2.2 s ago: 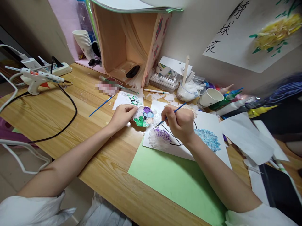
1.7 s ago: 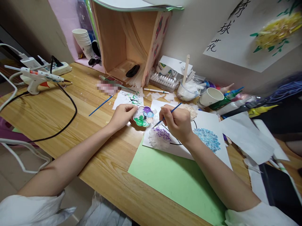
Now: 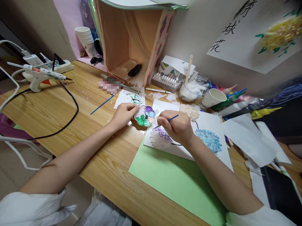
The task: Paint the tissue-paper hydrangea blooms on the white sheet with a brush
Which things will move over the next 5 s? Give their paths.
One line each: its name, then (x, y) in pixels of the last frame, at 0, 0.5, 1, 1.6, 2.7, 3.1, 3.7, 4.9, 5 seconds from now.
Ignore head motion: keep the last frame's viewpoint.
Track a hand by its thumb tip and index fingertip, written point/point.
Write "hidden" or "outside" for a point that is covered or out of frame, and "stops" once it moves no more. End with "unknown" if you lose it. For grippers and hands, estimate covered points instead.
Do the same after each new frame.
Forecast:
blue paintbrush: (166, 122) (165, 122) (165, 123) (165, 123) (166, 121) (167, 121) (168, 118) (176, 117) (173, 118)
right hand: (157, 119)/(160, 127) (156, 120)/(159, 127) (155, 121)/(159, 128) (154, 120)/(159, 128) (158, 118)/(161, 127) (159, 116)/(162, 126) (161, 113)/(163, 125) (174, 109)/(169, 126) (168, 111)/(165, 126)

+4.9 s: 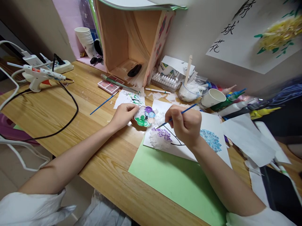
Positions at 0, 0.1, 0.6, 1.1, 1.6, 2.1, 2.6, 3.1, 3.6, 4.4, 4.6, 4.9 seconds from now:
blue paintbrush: (175, 117) (172, 118) (170, 118) (172, 116) (171, 116) (168, 117) (173, 111) (187, 109) (172, 118) (173, 117) (170, 119) (170, 120)
right hand: (173, 109)/(168, 126) (167, 111)/(165, 126) (166, 111)/(165, 125) (167, 109)/(166, 124) (166, 110)/(165, 124) (163, 110)/(162, 124) (169, 105)/(161, 113) (187, 100)/(170, 112) (167, 111)/(165, 127) (166, 111)/(165, 126) (163, 114)/(165, 128) (162, 116)/(164, 129)

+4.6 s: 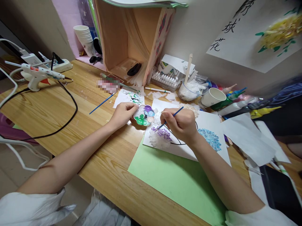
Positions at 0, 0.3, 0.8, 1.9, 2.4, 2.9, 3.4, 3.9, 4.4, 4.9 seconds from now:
blue paintbrush: (170, 118) (169, 119) (166, 121) (166, 124) (167, 121) (174, 110) (176, 111) (167, 120) (166, 120) (165, 121)
right hand: (163, 113)/(164, 127) (161, 116)/(164, 128) (158, 119)/(161, 129) (155, 123)/(158, 129) (159, 119)/(160, 128) (169, 104)/(161, 112) (173, 106)/(163, 114) (162, 114)/(161, 127) (159, 116)/(160, 128) (158, 117)/(159, 128)

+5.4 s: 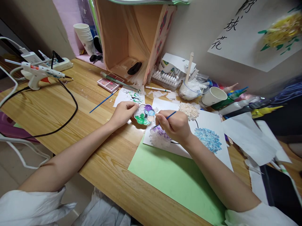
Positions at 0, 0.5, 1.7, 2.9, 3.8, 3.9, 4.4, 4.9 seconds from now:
blue paintbrush: (165, 119) (168, 119) (167, 120) (172, 111) (169, 124) stops
right hand: (157, 116)/(159, 127) (160, 116)/(160, 127) (159, 116)/(161, 128) (168, 105)/(161, 114) (161, 119)/(159, 130) stops

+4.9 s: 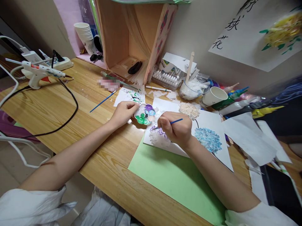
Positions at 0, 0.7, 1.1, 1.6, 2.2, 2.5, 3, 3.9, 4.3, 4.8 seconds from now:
blue paintbrush: (169, 124) (168, 122) (171, 123) (170, 123) (179, 114) (173, 110) (292, 90) (190, 127) (185, 127) (187, 128)
small flower-shaped paint palette: (145, 114) (145, 114) (145, 114) (145, 114) (144, 115) (144, 114) (136, 109) (139, 107) (141, 110) (143, 113)
left hand: (140, 105)/(136, 113) (140, 105)/(137, 113) (140, 105)/(137, 113) (140, 105)/(135, 113) (141, 106)/(136, 114) (141, 105)/(138, 113) (134, 101)/(129, 107) (134, 99)/(130, 107) (136, 102)/(135, 108) (139, 105)/(138, 111)
right hand: (161, 119)/(160, 130) (161, 118)/(161, 129) (162, 119)/(162, 130) (161, 118)/(161, 130) (175, 108)/(166, 117) (167, 105)/(161, 112) (276, 77)/(242, 84) (191, 122)/(181, 133) (183, 123)/(177, 134) (186, 123)/(177, 133)

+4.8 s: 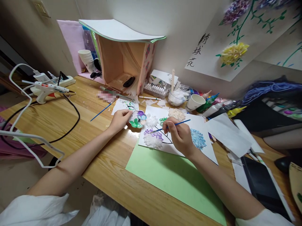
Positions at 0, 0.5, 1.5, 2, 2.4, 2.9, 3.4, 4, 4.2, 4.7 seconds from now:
blue paintbrush: (170, 127) (166, 128) (165, 122) (167, 123) (168, 128) (168, 127) (170, 124) (172, 123) (175, 128) (168, 130)
right hand: (168, 122)/(163, 132) (165, 123)/(161, 133) (165, 121)/(158, 124) (168, 120)/(160, 125) (168, 123)/(162, 132) (168, 123)/(162, 133) (170, 121)/(162, 126) (174, 121)/(164, 126) (177, 124)/(167, 133) (169, 126)/(163, 135)

